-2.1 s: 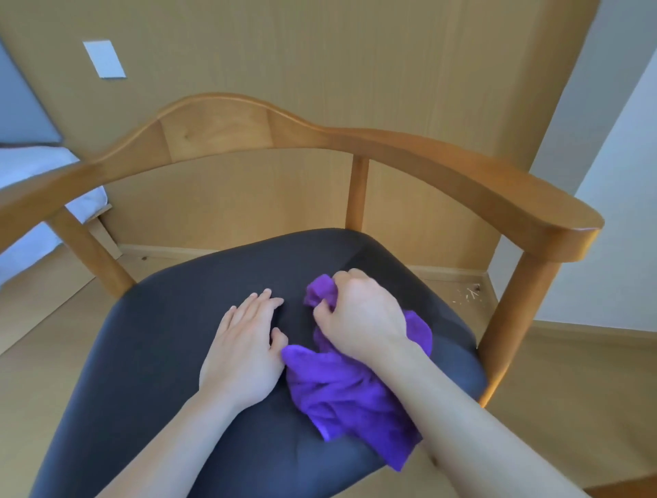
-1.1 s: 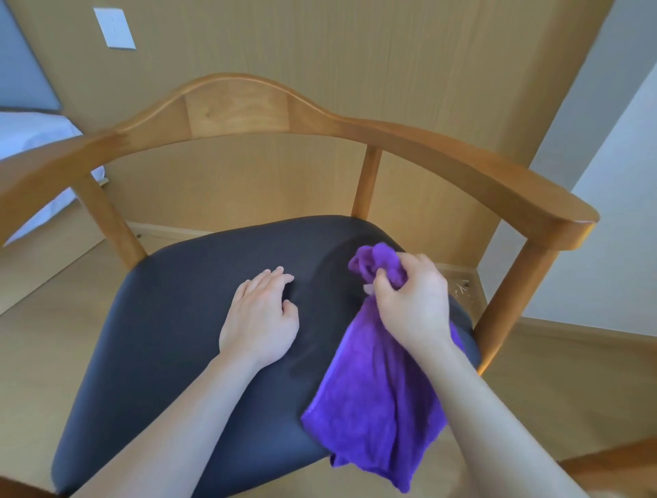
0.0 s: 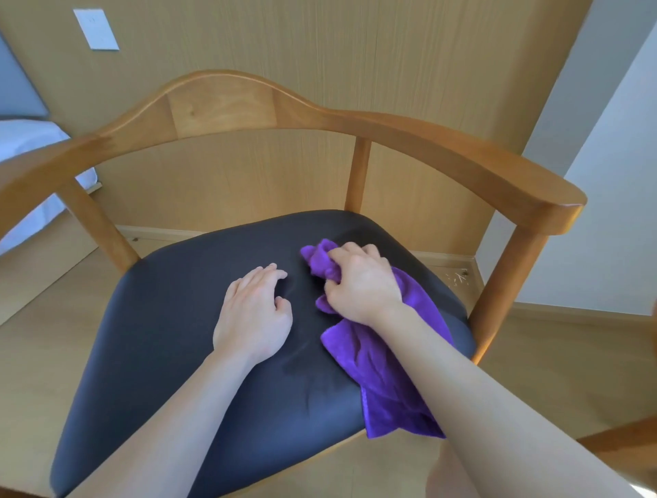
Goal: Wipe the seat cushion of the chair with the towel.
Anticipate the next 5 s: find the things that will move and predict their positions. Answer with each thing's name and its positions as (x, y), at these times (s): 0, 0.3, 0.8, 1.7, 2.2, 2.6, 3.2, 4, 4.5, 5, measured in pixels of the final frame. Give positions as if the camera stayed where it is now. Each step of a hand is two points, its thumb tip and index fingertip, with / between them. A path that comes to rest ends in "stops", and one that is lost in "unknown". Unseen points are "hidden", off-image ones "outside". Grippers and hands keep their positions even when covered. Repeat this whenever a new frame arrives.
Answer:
purple towel: (380, 351) (385, 360) (373, 370) (379, 385) (407, 358) (407, 344) (399, 377) (405, 370) (416, 353) (425, 342)
left hand: (271, 297)/(283, 271) (272, 297)/(284, 271) (271, 298)/(284, 271) (273, 297)/(283, 272) (274, 298)/(283, 273) (274, 296)/(284, 270) (306, 302)/(307, 290) (360, 306)/(374, 283) stops
right hand: (331, 277)/(332, 270) (339, 285)/(338, 265) (342, 289)/(351, 277) (379, 305)/(383, 294) (419, 274)/(415, 265) (408, 253)/(403, 250) (402, 305)/(399, 301) (421, 298)/(422, 291) (428, 280)/(426, 271) (426, 260)/(423, 252)

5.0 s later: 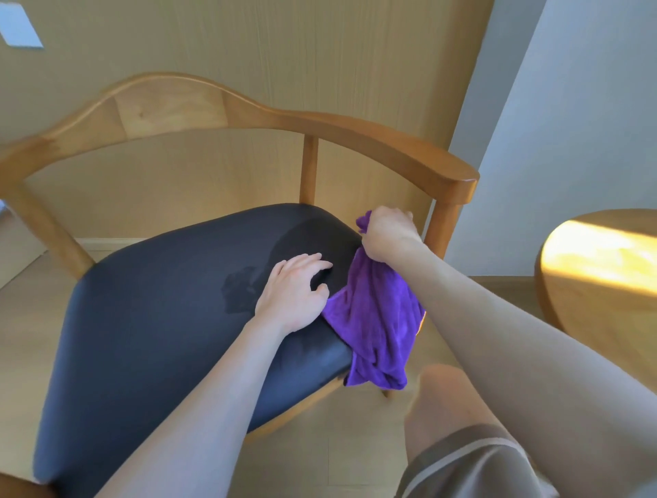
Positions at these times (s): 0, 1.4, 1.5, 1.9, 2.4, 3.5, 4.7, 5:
purple towel: (378, 308) (366, 330) (365, 338) (376, 329) (371, 343) (384, 319) (391, 325) (395, 330)
right hand: (372, 238)/(370, 232) (374, 272)/(378, 264) (373, 281)/(381, 269) (375, 262)/(374, 245) (371, 304)/(368, 289) (374, 250)/(377, 234) (400, 337)/(395, 309) (402, 313)/(400, 283)

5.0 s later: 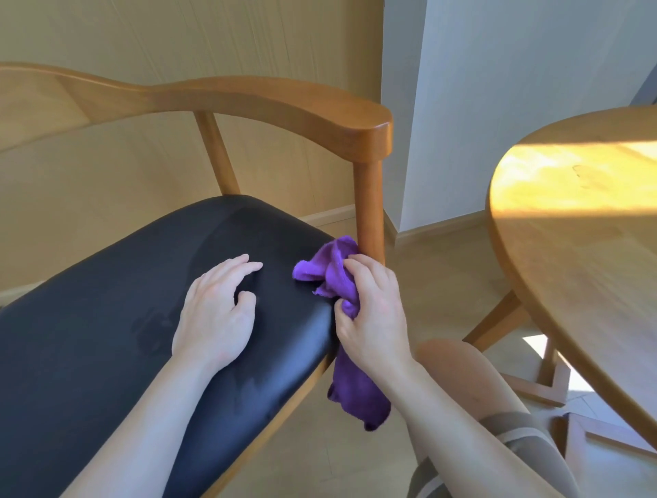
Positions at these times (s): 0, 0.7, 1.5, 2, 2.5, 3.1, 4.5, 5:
purple towel: (347, 323) (359, 352) (310, 337) (310, 323) (298, 346) (313, 313) (271, 339) (265, 389)
left hand: (236, 294)/(257, 263) (237, 295)/(259, 263) (230, 298)/(259, 263) (229, 297)/(259, 264) (202, 324)/(213, 280) (170, 362)/(187, 324) (163, 367)/(154, 316) (151, 385)/(141, 315)
right hand: (350, 301)/(341, 267) (343, 285)/(326, 275) (294, 322)/(303, 320) (292, 315)/(303, 316) (276, 346)/(296, 329) (242, 265)/(252, 253) (219, 222)/(221, 231) (194, 364)/(178, 371)

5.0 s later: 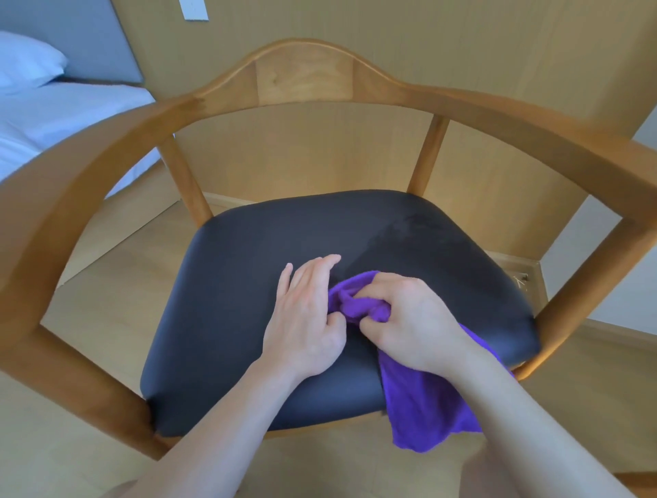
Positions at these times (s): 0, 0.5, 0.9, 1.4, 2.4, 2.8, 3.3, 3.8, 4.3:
purple towel: (416, 375) (416, 360) (421, 372) (408, 378) (314, 461) (430, 345) (349, 440) (364, 367) (388, 347)
left hand: (325, 314)/(338, 258) (321, 318)/(338, 256) (308, 315)/(328, 261) (287, 308)/(301, 281) (273, 313)/(299, 285) (271, 311)/(300, 284) (265, 314)/(299, 286) (270, 314)/(300, 286) (278, 306)/(296, 266)
right hand: (368, 318)/(351, 316) (362, 283)/(358, 279) (392, 306)/(373, 306) (339, 323)/(337, 322) (301, 428)/(306, 397) (429, 336)/(436, 343) (374, 329)/(356, 337) (319, 304)/(323, 281) (365, 234)/(370, 229)

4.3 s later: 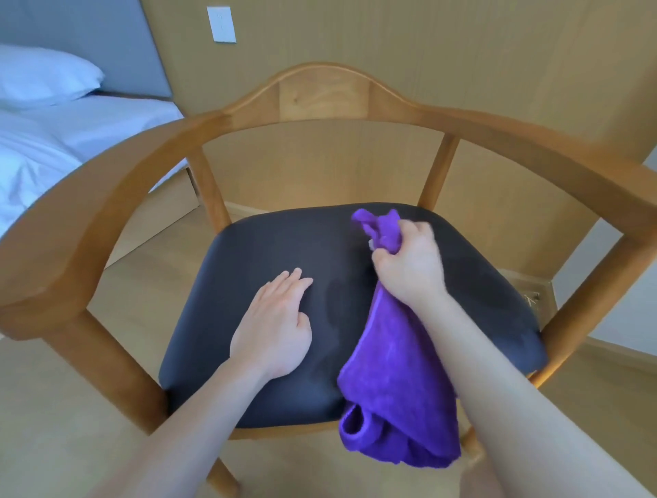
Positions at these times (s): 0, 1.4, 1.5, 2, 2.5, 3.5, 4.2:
purple towel: (396, 354) (393, 327) (404, 311) (405, 347) (410, 324) (427, 336) (414, 330)
left hand: (292, 309)/(311, 273) (305, 263)/(319, 239) (305, 262)/(319, 238) (325, 261)/(325, 248) (330, 253)/(330, 239) (325, 256)/(330, 239) (350, 255)/(352, 232)
right hand: (378, 244)/(383, 240) (394, 238)/(394, 230) (412, 212)/(418, 200) (389, 274)/(392, 275) (412, 221)/(413, 228) (456, 263)/(462, 252) (422, 243)/(431, 237)

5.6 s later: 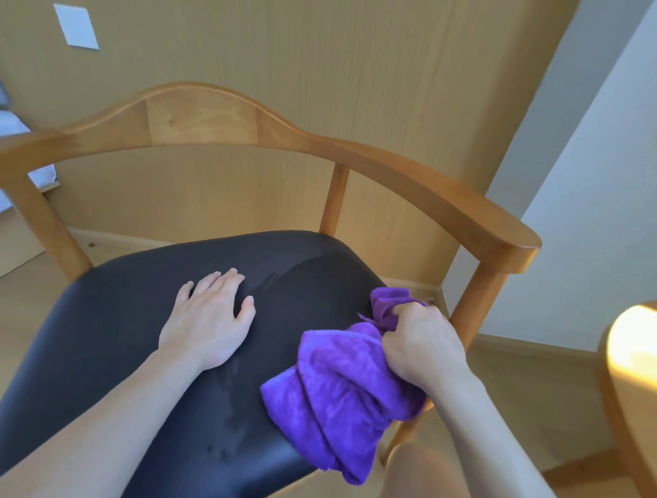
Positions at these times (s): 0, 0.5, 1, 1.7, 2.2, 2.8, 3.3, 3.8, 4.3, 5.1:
purple towel: (344, 382) (335, 363) (322, 331) (327, 343) (323, 334) (336, 301) (327, 311) (307, 309) (329, 306) (318, 301)
left hand: (244, 296)/(240, 274) (245, 295)/(242, 274) (242, 292)/(240, 273) (232, 291)/(240, 271) (237, 293)/(243, 274) (231, 293)/(239, 272) (233, 295)/(243, 274) (235, 294)/(242, 271) (228, 295)/(241, 272) (228, 296)/(241, 271)
right hand: (396, 332)/(391, 333) (334, 281)/(331, 270) (304, 248)/(307, 247) (296, 283)/(300, 255) (287, 277)/(261, 271) (341, 242)/(348, 247) (332, 238)/(317, 224) (262, 239)/(270, 239) (321, 232)/(319, 234) (303, 222)/(296, 216)

